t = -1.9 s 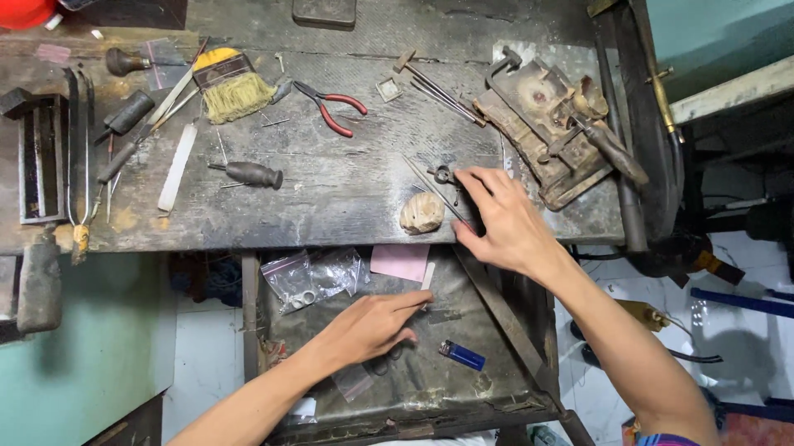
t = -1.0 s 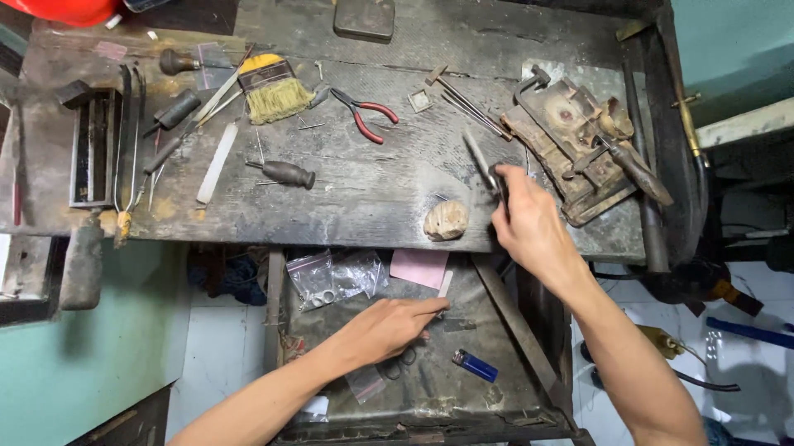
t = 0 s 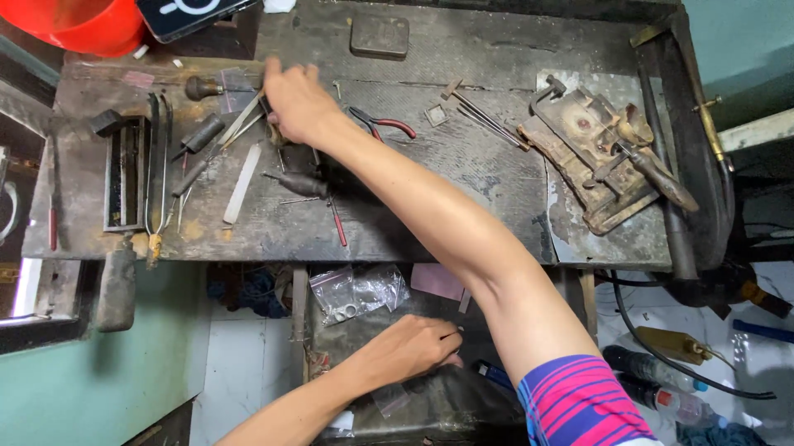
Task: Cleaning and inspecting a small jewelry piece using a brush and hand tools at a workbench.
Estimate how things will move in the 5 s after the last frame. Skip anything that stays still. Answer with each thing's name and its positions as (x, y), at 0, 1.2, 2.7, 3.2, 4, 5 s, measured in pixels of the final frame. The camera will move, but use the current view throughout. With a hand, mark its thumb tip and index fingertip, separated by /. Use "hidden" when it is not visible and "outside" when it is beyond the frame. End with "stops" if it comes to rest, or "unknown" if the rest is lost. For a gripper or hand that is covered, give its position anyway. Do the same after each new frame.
yellow-handled paintbrush: (295, 109) (478, 146) (425, 184) (478, 165) (517, 190) (502, 271)
wide silver ring: hidden (420, 162) (425, 294) (418, 220) (417, 171) (429, 294)
left hand: (464, 360)/(444, 349) (432, 171)/(431, 163) (451, 307)/(436, 300) (426, 230)/(423, 225) (411, 193)/(416, 168) (441, 308)/(437, 303)
right hand: (279, 124)/(274, 67) (498, 160)/(472, 143) (452, 178)/(422, 183) (517, 179)/(478, 160) (546, 209)/(505, 196) (530, 297)/(496, 275)

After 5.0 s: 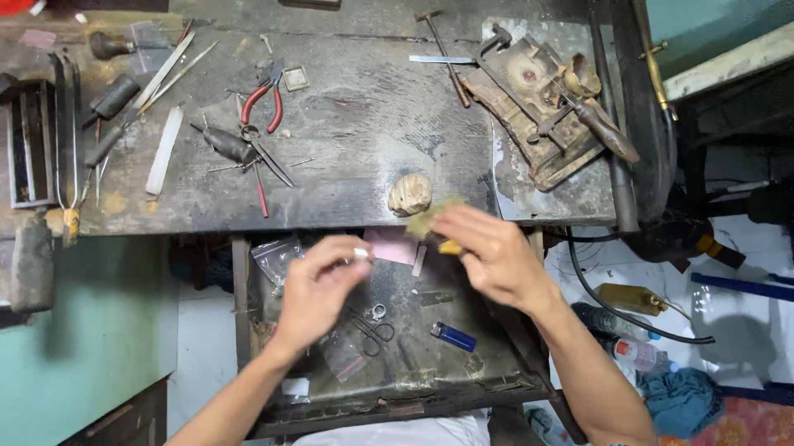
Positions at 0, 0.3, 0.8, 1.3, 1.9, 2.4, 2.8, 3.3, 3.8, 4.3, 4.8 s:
yellow-handled paintbrush: (438, 228) (398, 310) (470, 212) (399, 313) (382, 134) (399, 128) hidden hidden hidden (339, 188) (344, 211)
wide silver ring: (361, 254) (370, 274) (383, 302) (371, 279) (401, 269) (393, 269) (387, 261) hidden hidden hidden hidden
left hand: (373, 268)/(369, 263) (347, 270)/(394, 275) (387, 311)/(391, 310) (365, 273)/(377, 282) (401, 280)/(401, 280) (393, 278)/(388, 278) (388, 272)/(383, 271) (385, 271)/(384, 268) (382, 277)/(385, 274) (385, 276)/(383, 276) (378, 276)/(375, 282)
right hand: (464, 252)/(431, 232) (407, 304)/(397, 282) (487, 234)/(464, 211) (409, 315)/(403, 293) (395, 142)/(378, 140) (420, 152)/(405, 145) (391, 151)/(393, 137) (370, 196)/(359, 164) (385, 232)/(370, 208) (369, 228)/(356, 198) (354, 231)/(339, 226)

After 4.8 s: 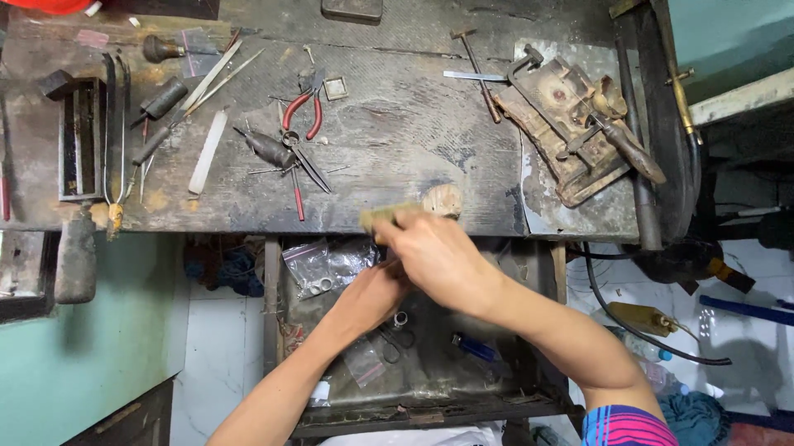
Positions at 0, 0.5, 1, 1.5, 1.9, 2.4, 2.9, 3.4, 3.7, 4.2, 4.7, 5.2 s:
yellow-handled paintbrush: (387, 218) (375, 213) (355, 175) (364, 175) (386, 205) (401, 244) (417, 256) (487, 207) (443, 239) (422, 225) (401, 210) (380, 196)
wide silver ring: hidden hidden (419, 278) (419, 278) (417, 276) (421, 282) (424, 287) (428, 293) (430, 297) (426, 292) hidden hidden
left hand: (406, 284)/(402, 290) (412, 285)/(414, 283) (417, 287)/(411, 284) (415, 289)/(409, 287) (411, 288)/(413, 283) (393, 297)/(407, 287) (396, 299)/(410, 295) (405, 302)/(423, 294) stops
right hand: (397, 238)/(381, 233) (413, 223)/(373, 211) (388, 177)/(349, 169) (399, 178)/(358, 176) (413, 203)/(388, 205) (426, 251)/(421, 245) (445, 264)/(434, 265) (502, 233)/(469, 211) (459, 260)/(434, 236) (459, 150)/(477, 114) (411, 229)/(395, 182) (409, 219)/(389, 200)

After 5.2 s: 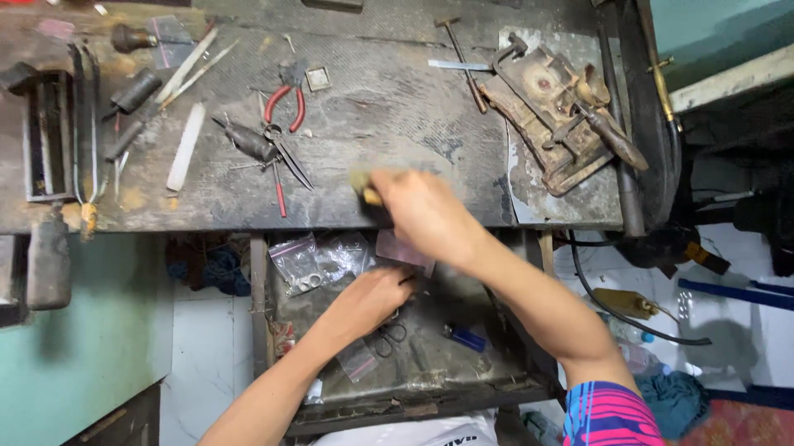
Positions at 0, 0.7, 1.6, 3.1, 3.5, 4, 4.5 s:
yellow-handled paintbrush: (367, 188) (361, 112) (369, 139) (344, 200) (320, 170) (373, 213) (391, 216)
right hand: (397, 211)/(377, 193) (391, 124)/(368, 110) (395, 133)/(377, 139) (377, 180)/(328, 199) (366, 159)/(307, 162) (404, 200)/(368, 209) (383, 206)/(376, 179)

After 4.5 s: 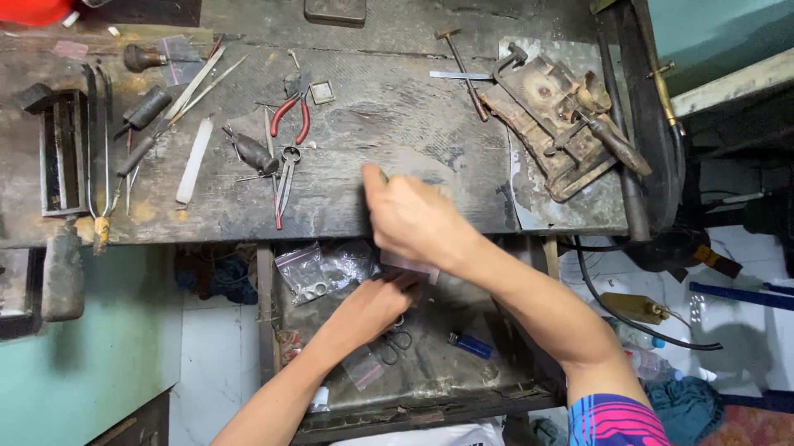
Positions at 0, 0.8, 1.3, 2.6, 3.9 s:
yellow-handled paintbrush: (393, 228) (429, 234) (445, 235) (365, 196) (462, 270)
left hand: (394, 303)/(409, 301) (400, 307)/(411, 303) (401, 310)/(414, 303) (396, 306)/(408, 304) (417, 315)/(449, 284)
right hand: (385, 217)/(378, 190) (470, 303)/(435, 239) (458, 259)/(427, 249) (390, 228)/(375, 206) (460, 269)/(464, 235)

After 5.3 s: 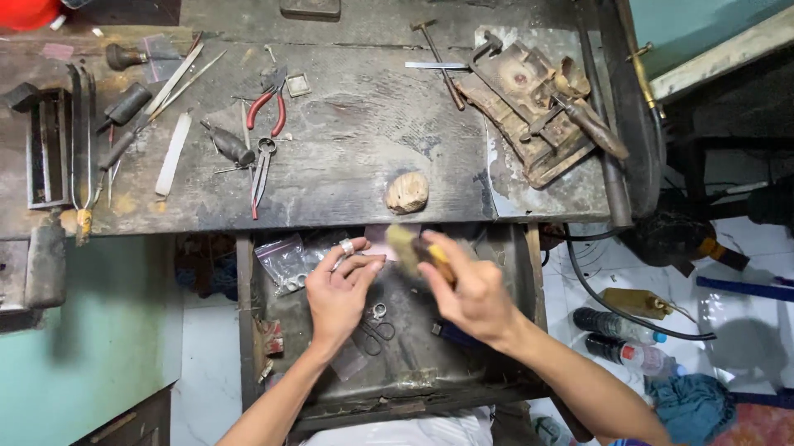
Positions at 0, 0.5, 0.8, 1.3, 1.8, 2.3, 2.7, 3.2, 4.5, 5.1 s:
yellow-handled paintbrush: (417, 253) (408, 250) (397, 275) (410, 268) (400, 251) (396, 242) (441, 178) (403, 99) stops
wide silver ring: (347, 248) (344, 234) (349, 243) (357, 257) (364, 270) (363, 244) (366, 226) (390, 191) (410, 199) (402, 207)
left hand: (380, 268)/(364, 242) (376, 246)/(361, 229) (383, 262)/(396, 261) (356, 264)/(378, 263) (353, 263)/(366, 257) (360, 250)/(355, 249) (370, 239)/(347, 210) (393, 203)/(375, 175) (402, 213)/(390, 186) (401, 212)/(395, 192)
right hand: (426, 269)/(425, 243) (417, 264)/(414, 234) (404, 287)/(401, 257) (415, 281)/(415, 259) (408, 265)/(414, 244) (410, 256)/(421, 255) (444, 187)/(467, 192) (422, 128)/(454, 94) (408, 206)/(419, 195) (405, 210)/(407, 201)

